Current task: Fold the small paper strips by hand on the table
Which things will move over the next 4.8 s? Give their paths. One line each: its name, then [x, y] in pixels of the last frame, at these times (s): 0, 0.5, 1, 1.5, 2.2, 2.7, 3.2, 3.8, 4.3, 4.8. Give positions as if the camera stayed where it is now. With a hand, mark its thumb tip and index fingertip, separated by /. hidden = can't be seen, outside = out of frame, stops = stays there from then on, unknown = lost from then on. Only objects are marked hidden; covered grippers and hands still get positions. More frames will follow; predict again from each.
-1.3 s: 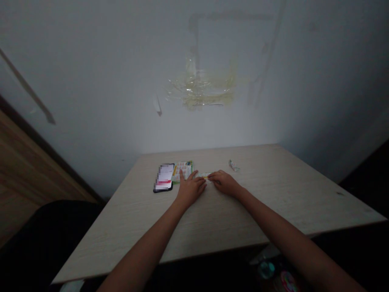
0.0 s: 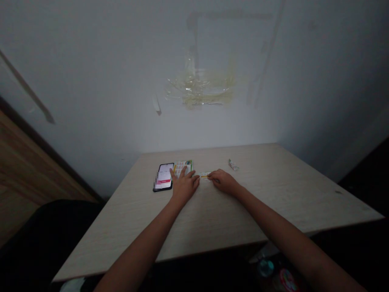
left hand: [200, 180]/[201, 177] [200, 179]/[201, 178] [202, 182]/[204, 180] [205, 185]/[207, 181] [208, 189]/[209, 183] [206, 184]/[207, 181] [200, 180]/[200, 178] [201, 181]/[201, 178] [201, 182]/[203, 180] [205, 186]/[207, 181]

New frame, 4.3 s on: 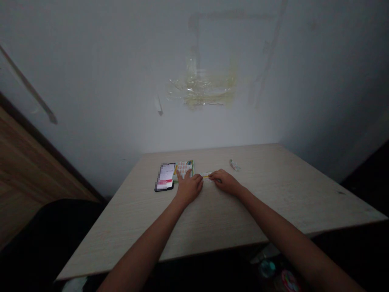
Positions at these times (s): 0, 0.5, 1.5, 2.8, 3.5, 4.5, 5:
left hand: [202, 182]/[204, 180] [207, 186]/[208, 181] stops

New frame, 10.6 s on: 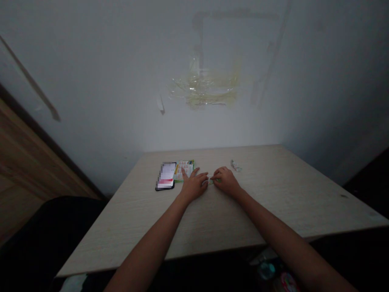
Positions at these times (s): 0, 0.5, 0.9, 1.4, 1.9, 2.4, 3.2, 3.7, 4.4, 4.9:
right hand: [214, 181]/[210, 179] [215, 178]/[212, 176] [215, 177]/[212, 175] [213, 181]/[211, 180] [213, 178]/[212, 177] [213, 174]/[211, 171] [212, 175]/[213, 176] stops

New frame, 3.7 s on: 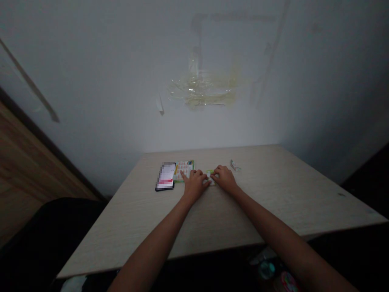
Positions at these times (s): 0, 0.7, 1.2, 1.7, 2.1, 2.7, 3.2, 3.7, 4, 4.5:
right hand: [211, 176]/[213, 176] [211, 178]/[213, 176] [211, 181]/[212, 176] [211, 186]/[212, 175] [212, 183]/[211, 175] [214, 181]/[213, 180] [213, 175]/[212, 173] stops

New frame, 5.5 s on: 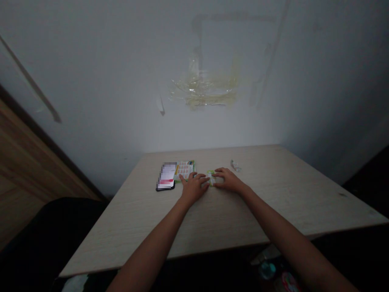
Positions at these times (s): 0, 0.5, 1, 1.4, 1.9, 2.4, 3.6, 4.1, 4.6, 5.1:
right hand: [215, 185]/[212, 176] [215, 186]/[212, 176] [216, 182]/[213, 181] [215, 179]/[214, 177] [215, 174]/[213, 173] [215, 174]/[212, 171] [213, 180]/[213, 174] [212, 186]/[212, 174] [214, 183]/[213, 176] [215, 179]/[213, 178]

